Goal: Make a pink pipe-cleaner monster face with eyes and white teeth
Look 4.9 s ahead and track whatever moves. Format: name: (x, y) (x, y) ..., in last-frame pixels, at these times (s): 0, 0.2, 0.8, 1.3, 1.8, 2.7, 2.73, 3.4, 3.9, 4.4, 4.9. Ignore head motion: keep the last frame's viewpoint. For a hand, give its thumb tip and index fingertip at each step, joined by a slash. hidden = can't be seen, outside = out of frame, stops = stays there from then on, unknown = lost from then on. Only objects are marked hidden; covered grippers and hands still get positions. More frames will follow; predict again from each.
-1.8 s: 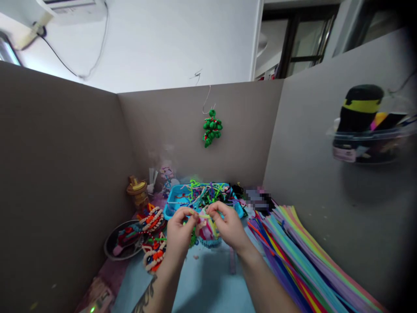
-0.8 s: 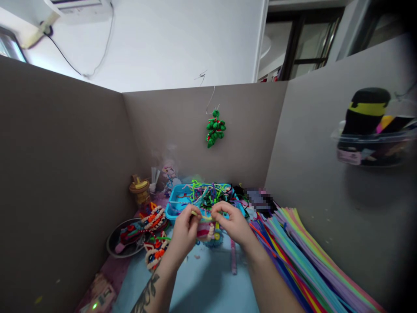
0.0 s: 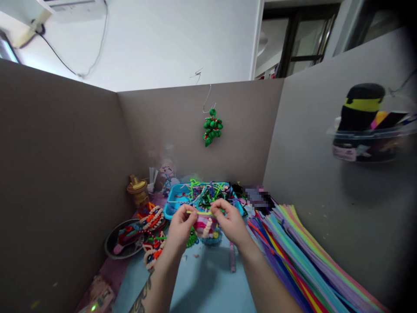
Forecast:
left hand: (199, 212)/(195, 215) (194, 209)/(191, 212) (197, 214)/(197, 216) (196, 211)/(196, 219) (197, 211)/(195, 214) (194, 212)/(196, 218) (194, 212)/(196, 219) (201, 217)/(196, 223) (199, 219)/(194, 225) (199, 220)/(196, 226) (201, 221)/(199, 228)
right hand: (213, 208)/(212, 213) (213, 206)/(209, 203) (211, 206)/(211, 213) (212, 210)/(212, 216) (212, 211)/(214, 217) (213, 212)/(216, 218) (213, 212)/(217, 218) (216, 207)/(219, 214) (213, 213)/(209, 211) (209, 216)/(207, 205) (208, 219)/(196, 215)

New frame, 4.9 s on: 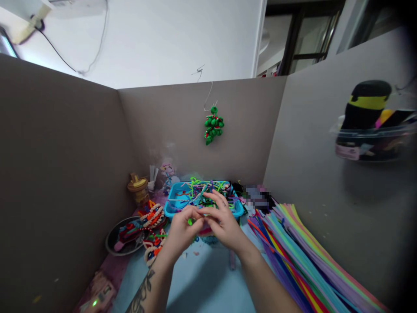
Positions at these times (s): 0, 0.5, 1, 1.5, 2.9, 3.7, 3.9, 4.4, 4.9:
pink woven pipe-cleaner craft: (204, 226) (204, 227) (201, 241) (207, 228) (201, 221) (203, 204) (204, 206) stops
left hand: (202, 219)/(199, 225) (202, 218)/(202, 221) (203, 222)/(201, 217) (202, 219)/(205, 216) (197, 219)/(194, 207) (197, 214)/(201, 211) (199, 216)/(203, 215) (200, 216)/(203, 217) (202, 218)/(205, 220)
right hand: (208, 217)/(197, 213) (209, 213)/(205, 217) (206, 217)/(205, 225) (212, 212)/(209, 218) (206, 219)/(198, 215) (212, 217)/(207, 220) (212, 216)/(208, 215) (212, 216)/(208, 210) (212, 218)/(206, 219)

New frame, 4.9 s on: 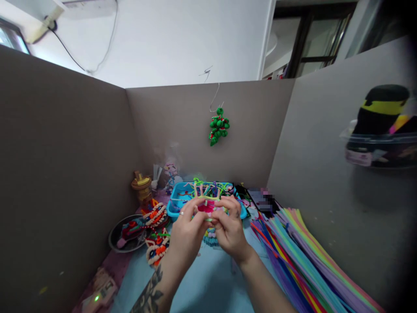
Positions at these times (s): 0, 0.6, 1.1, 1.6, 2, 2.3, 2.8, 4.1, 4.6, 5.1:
pink woven pipe-cleaner craft: (207, 209) (210, 216) (210, 219) (207, 217) (210, 218) (207, 218) (211, 217) (209, 224) (211, 217) (209, 219)
left hand: (206, 219)/(209, 220) (202, 215)/(202, 219) (205, 216)/(208, 220) (202, 216)/(204, 222) (204, 220)/(208, 225) (199, 215)/(202, 220) (197, 209)/(202, 204) (208, 219)/(209, 225) (201, 212)/(198, 218) (208, 220)/(211, 215)
right hand: (216, 219)/(210, 220) (220, 208)/(216, 207) (217, 211)/(214, 204) (217, 215)/(210, 207) (217, 216)/(214, 221) (214, 213)/(211, 199) (221, 207)/(221, 215) (215, 217)/(212, 222) (221, 206)/(216, 199) (214, 211)/(215, 215)

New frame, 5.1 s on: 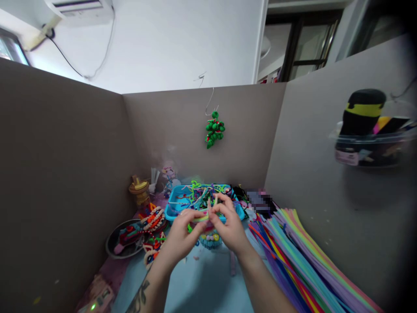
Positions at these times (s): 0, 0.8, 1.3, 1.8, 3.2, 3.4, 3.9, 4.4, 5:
left hand: (205, 223)/(207, 218) (203, 221)/(205, 225) (202, 221)/(204, 226) (198, 219)/(201, 213) (200, 223)/(198, 229) (198, 222)/(197, 227) (205, 225)/(205, 231) (203, 225)/(203, 233) (205, 226)/(209, 228)
right hand: (211, 213)/(212, 218) (209, 221)/(201, 220) (209, 220)/(206, 223) (214, 215)/(213, 220) (214, 223)/(207, 221) (216, 219)/(212, 212) (210, 220)/(206, 220) (209, 222)/(200, 214) (210, 221)/(201, 216)

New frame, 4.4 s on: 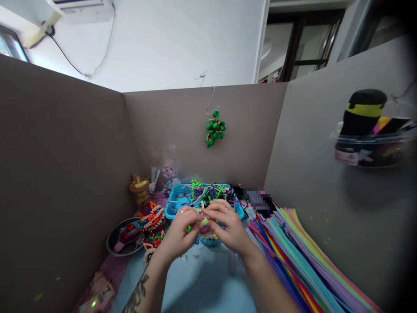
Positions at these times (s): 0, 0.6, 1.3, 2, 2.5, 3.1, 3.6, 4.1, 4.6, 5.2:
pink woven pipe-cleaner craft: (204, 224) (205, 226) (203, 224) (206, 211) (201, 209) (199, 208) (201, 209) (202, 211) (196, 208) (200, 208)
left hand: (203, 223)/(203, 231) (205, 224)/(209, 226) (201, 224)/(203, 226) (206, 218)/(189, 195) (204, 211)/(196, 197) (206, 215)/(196, 197) (204, 218)/(197, 199) (205, 219)/(199, 200) (196, 207)/(193, 196) (192, 204)/(198, 197)
right hand: (209, 221)/(200, 212) (210, 219)/(201, 215) (208, 221)/(206, 223) (217, 207)/(215, 211) (205, 216)/(204, 217) (213, 211)/(214, 199) (213, 216)/(212, 200) (211, 220)/(214, 207) (218, 210)/(216, 197) (211, 215)/(209, 218)

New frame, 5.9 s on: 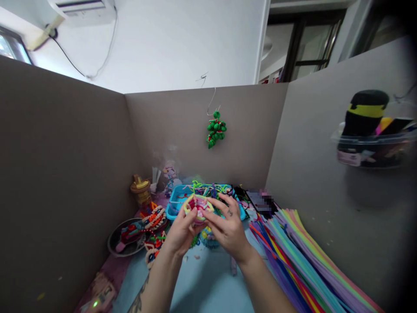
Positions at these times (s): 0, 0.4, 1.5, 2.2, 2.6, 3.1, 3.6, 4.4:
pink woven pipe-cleaner craft: (199, 210) (201, 210) (205, 208) (208, 212) (197, 200) (202, 203) (202, 204) (207, 252)
left hand: (198, 208)/(195, 197) (200, 210)/(197, 196) (194, 210)/(199, 204) (201, 210)/(203, 204) (194, 208)/(192, 205) (197, 208)/(198, 207) (197, 212)/(200, 209) (209, 264)/(202, 238)
right hand: (209, 219)/(201, 215) (211, 220)/(206, 223) (217, 208)/(214, 208) (216, 206)/(215, 202) (210, 211)/(205, 209) (213, 210)/(213, 210) (214, 207)/(211, 203) (219, 248)/(217, 244)

